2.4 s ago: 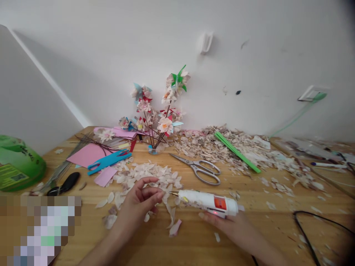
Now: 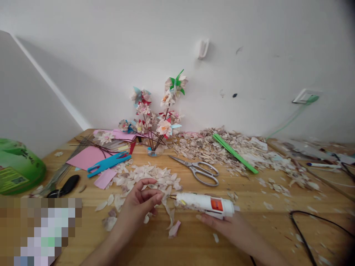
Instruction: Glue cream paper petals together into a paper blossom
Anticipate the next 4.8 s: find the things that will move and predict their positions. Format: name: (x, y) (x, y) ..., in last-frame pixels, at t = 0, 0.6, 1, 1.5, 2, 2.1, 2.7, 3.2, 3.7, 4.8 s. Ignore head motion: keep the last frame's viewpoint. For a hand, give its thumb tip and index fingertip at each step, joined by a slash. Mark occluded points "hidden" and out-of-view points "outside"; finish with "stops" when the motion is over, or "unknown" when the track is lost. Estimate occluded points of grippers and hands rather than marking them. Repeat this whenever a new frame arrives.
white hot glue gun: (207, 204) (210, 204) (208, 196) (212, 192) stops
small pink and cream paper blossom: (174, 229) (174, 229) (174, 229) (174, 229) (174, 229) (174, 229) (174, 229) (174, 229) (173, 231) (190, 220)
cream paper petal: (165, 197) (165, 196) (165, 194) (163, 193) (159, 191) (157, 188) (112, 143) (118, 147) (148, 176) (165, 204)
left hand: (164, 193)/(155, 182) (164, 193)/(155, 182) (164, 192)/(155, 181) (161, 191)/(155, 182) (158, 188)/(152, 179) (156, 188)/(150, 179) (108, 144)/(105, 138) (114, 148)/(109, 142) (150, 178)/(143, 170) (163, 201)/(156, 192)
right hand: (198, 214)/(194, 210) (199, 214)/(195, 207) (202, 203)/(195, 198) (210, 207)/(205, 194) (205, 210)/(205, 204) (169, 234)/(176, 248) outside outside (180, 237)/(170, 235) (182, 211)/(183, 211)

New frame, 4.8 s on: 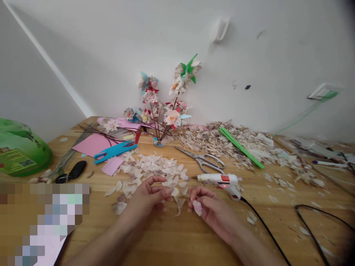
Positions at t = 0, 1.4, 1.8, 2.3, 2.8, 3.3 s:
small pink and cream paper blossom: (197, 208) (183, 194) (183, 195) (184, 190) (182, 192) (181, 192)
cream paper petal: (175, 192) (178, 199) (178, 199) (180, 190) (178, 192) (177, 192)
left hand: (174, 189)/(165, 181) (175, 195)/(169, 186) (175, 196)/(170, 187) (182, 199)/(169, 182) (182, 198)/(169, 178) (183, 197)/(165, 179)
right hand: (193, 200)/(194, 199) (187, 203)/(186, 201) (185, 203)/(186, 202) (189, 200)/(189, 200) (186, 202)/(187, 202) (184, 202)/(181, 204)

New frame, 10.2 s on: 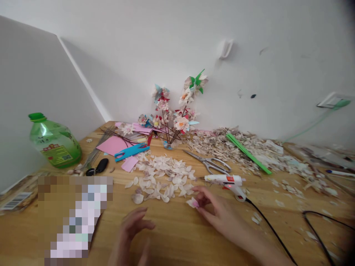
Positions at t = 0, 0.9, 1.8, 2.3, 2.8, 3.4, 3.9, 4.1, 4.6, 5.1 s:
small pink and cream paper blossom: (194, 202) (184, 202) (188, 206) stops
cream paper petal: hidden hidden hidden hidden hidden hidden (177, 202) (180, 200) (182, 198) (177, 193)
left hand: (143, 235)/(144, 216) (136, 190)/(140, 181) (113, 242)/(119, 227) unknown
right hand: (198, 206)/(191, 192) (190, 202)/(185, 186) (205, 207)/(194, 184) (216, 211)/(204, 191) (205, 209)/(194, 192) (197, 206)/(190, 192) (181, 204)/(183, 193) (184, 202)/(186, 189) (185, 201)/(188, 188) (237, 160)/(241, 153)

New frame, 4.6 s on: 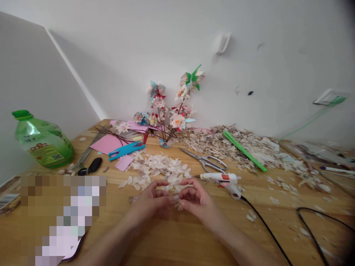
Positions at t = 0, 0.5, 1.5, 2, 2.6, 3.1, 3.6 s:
silver scissors: (204, 160) (204, 160) (214, 156) (306, 163) (196, 213) (193, 216) (195, 219)
cream paper petal: (176, 197) (171, 192) (168, 190) (171, 191) (168, 176) (172, 179) (175, 180)
left hand: (175, 197)/(168, 185) (172, 190)/(164, 180) (167, 188)/(160, 178) (167, 187)/(161, 178) (162, 177)/(156, 169) (169, 181)/(162, 172) (172, 180)/(165, 173)
right hand: (177, 201)/(182, 187) (231, 158)/(235, 151) (227, 164)/(225, 161) (281, 172)/(281, 177) (201, 214)/(179, 223) (203, 231)/(181, 236) (212, 241)/(189, 240)

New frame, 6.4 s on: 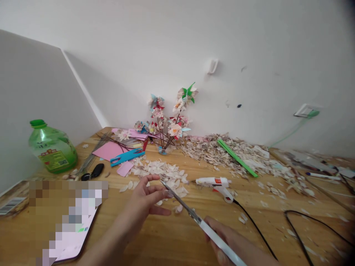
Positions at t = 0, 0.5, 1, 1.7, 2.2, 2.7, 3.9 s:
white hot glue gun: (215, 183) (215, 183) (215, 183) (215, 183) (215, 183) (215, 183) (202, 195)
silver scissors: hidden (232, 208) (244, 187) (233, 186) stops
cream paper petal: (168, 191) (169, 193) (170, 192) (163, 196) hidden hidden (166, 183)
left hand: (171, 190)/(160, 177) (172, 190)/(160, 179) (171, 190)/(162, 181) (166, 194)/(156, 183) unknown

